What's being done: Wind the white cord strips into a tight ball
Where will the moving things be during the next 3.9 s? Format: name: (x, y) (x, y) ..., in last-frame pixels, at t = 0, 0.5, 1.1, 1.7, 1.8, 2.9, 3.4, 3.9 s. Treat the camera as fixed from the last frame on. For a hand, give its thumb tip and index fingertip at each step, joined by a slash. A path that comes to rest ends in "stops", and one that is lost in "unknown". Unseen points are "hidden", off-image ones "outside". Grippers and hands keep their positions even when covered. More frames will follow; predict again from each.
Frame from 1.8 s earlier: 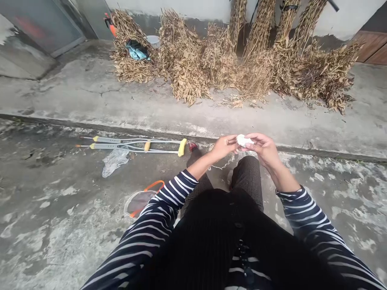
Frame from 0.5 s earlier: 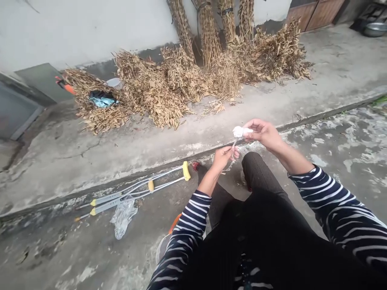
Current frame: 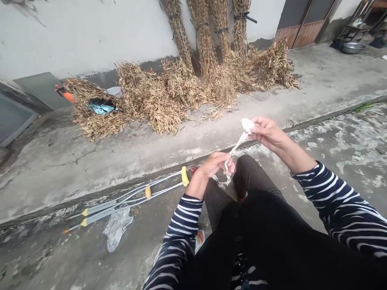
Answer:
white cord ball with trailing strip: (247, 126) (240, 116) (238, 97) (232, 141) (231, 144) (230, 129) (230, 124) (236, 94)
left hand: (234, 156)/(230, 166) (243, 129)/(242, 128) (245, 124)/(245, 127) (222, 119)/(225, 122) (217, 118)/(220, 120) (234, 135)/(233, 133) (231, 139)/(234, 140) (220, 145)/(222, 148)
right hand: (248, 130)/(248, 126) (243, 116)/(245, 114) (239, 98)/(241, 97) (234, 142)/(231, 141) (234, 145)/(230, 141) (232, 133)/(231, 127) (233, 126)/(234, 121) (238, 98)/(240, 91)

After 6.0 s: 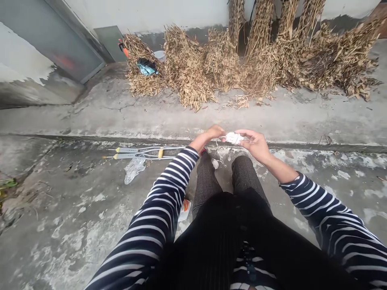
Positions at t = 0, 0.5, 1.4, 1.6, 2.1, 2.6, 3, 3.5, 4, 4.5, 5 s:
white cord ball with trailing strip: (233, 139) (236, 128) (234, 147) (236, 146) (244, 125) (245, 114) (239, 115) (241, 96) (284, 44) (244, 99) (240, 101)
left hand: (228, 134)/(226, 135) (244, 137)/(243, 141) (221, 115)/(226, 116) (224, 113)/(226, 117) (239, 135)/(241, 128) (239, 132)/(238, 138) (238, 130)/(239, 126) (239, 129)/(240, 130) (220, 144)/(219, 142) (248, 122)/(247, 121) (245, 121)/(244, 121)
right hand: (235, 143)/(234, 134) (240, 130)/(239, 124) (239, 146)/(236, 145) (239, 147)/(238, 139) (243, 130)/(245, 122) (242, 120)/(246, 113) (238, 116)/(240, 113) (239, 100)/(239, 95) (278, 49)/(282, 39) (243, 105)/(245, 99) (241, 106)/(242, 97)

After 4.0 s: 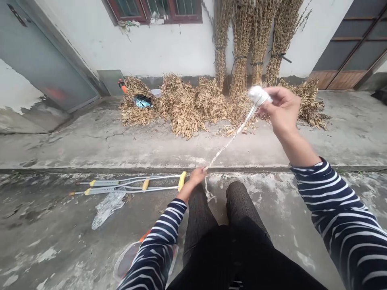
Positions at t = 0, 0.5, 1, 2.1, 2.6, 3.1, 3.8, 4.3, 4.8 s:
white cord ball with trailing strip: (258, 96) (234, 131) (230, 132) (234, 143) (229, 165) (235, 157) (241, 145) (238, 149) (242, 146)
left hand: (214, 170)/(212, 168) (238, 149)/(237, 148) (236, 148)/(234, 148) (227, 160)/(229, 168) (219, 134)/(220, 139) (232, 161)/(233, 154) (225, 171)/(225, 178) (236, 160)/(236, 154) (239, 159)/(236, 160)
right hand: (255, 101)/(257, 95) (233, 135)/(234, 130) (232, 137)/(232, 130) (239, 142)/(234, 142) (233, 166)/(227, 159) (235, 162)/(233, 153) (240, 150)/(242, 144) (239, 155)/(239, 150) (241, 151)/(244, 145)

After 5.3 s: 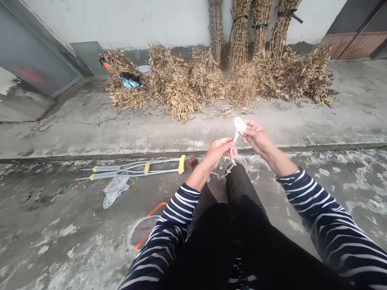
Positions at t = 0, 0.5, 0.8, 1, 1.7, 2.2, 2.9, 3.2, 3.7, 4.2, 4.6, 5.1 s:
white cord ball with trailing strip: (240, 125) (243, 120) (245, 118) (241, 117) (227, 139) (229, 149) (238, 146) (236, 156) (232, 163) (238, 166) (244, 158) (246, 152)
left hand: (238, 142)/(236, 144) (237, 139)/(238, 140) (239, 130)/(237, 132) (240, 135)/(237, 136) (227, 134)/(228, 137) (218, 126)/(217, 122) (236, 150)/(237, 144) (232, 153)/(233, 156) (229, 157)/(229, 161) (220, 163)/(221, 164) (221, 170)/(220, 174) (223, 156)/(224, 154)
right hand: (240, 130)/(242, 125) (242, 125)/(245, 120) (244, 121)/(247, 116) (242, 122)/(245, 117) (236, 137)/(229, 137) (238, 148)/(230, 147) (240, 151)/(238, 142) (237, 161)/(235, 151) (233, 166)/(233, 159) (238, 172)/(237, 161) (242, 165)/(242, 156) (245, 155)/(242, 154)

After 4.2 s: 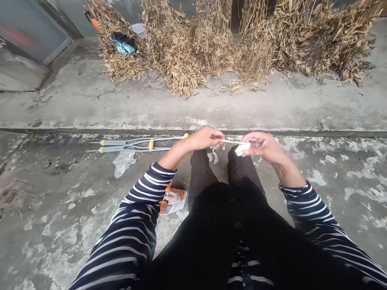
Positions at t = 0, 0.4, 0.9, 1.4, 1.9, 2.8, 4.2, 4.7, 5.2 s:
white cord ball with trailing strip: (242, 148) (251, 141) (254, 134) (254, 110) (254, 97) (241, 104) (244, 106) (250, 100) (269, 83)
left hand: (223, 144)/(224, 145) (224, 152)/(223, 155) (227, 137)/(229, 134) (234, 142)/(232, 146) (247, 136)/(248, 135) (244, 115)/(246, 121) (245, 120)/(246, 123) (236, 134)/(238, 135) (221, 162)/(221, 163)
right hand: (243, 155)/(242, 143) (248, 148)/(248, 138) (251, 137)/(248, 136) (256, 112)/(253, 112) (253, 98)/(254, 97) (247, 106)/(241, 109) (250, 106)/(244, 111) (253, 102)/(250, 105) (272, 85)/(270, 86)

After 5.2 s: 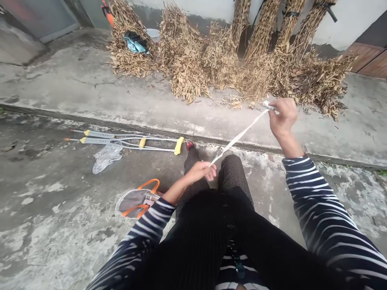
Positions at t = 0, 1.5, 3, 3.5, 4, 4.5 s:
white cord ball with trailing strip: (268, 106) (237, 125) (235, 145) (238, 135) (244, 132) (245, 136)
left hand: (216, 169)/(216, 170) (240, 134)/(241, 136) (221, 134)/(224, 127) (233, 145)/(234, 146) (232, 147)/(232, 147) (234, 154)/(236, 152)
right hand: (270, 107)/(268, 108) (243, 125)/(238, 128) (234, 149)/(237, 143) (238, 139)/(241, 132) (242, 135)/(245, 131) (244, 139)/(244, 134)

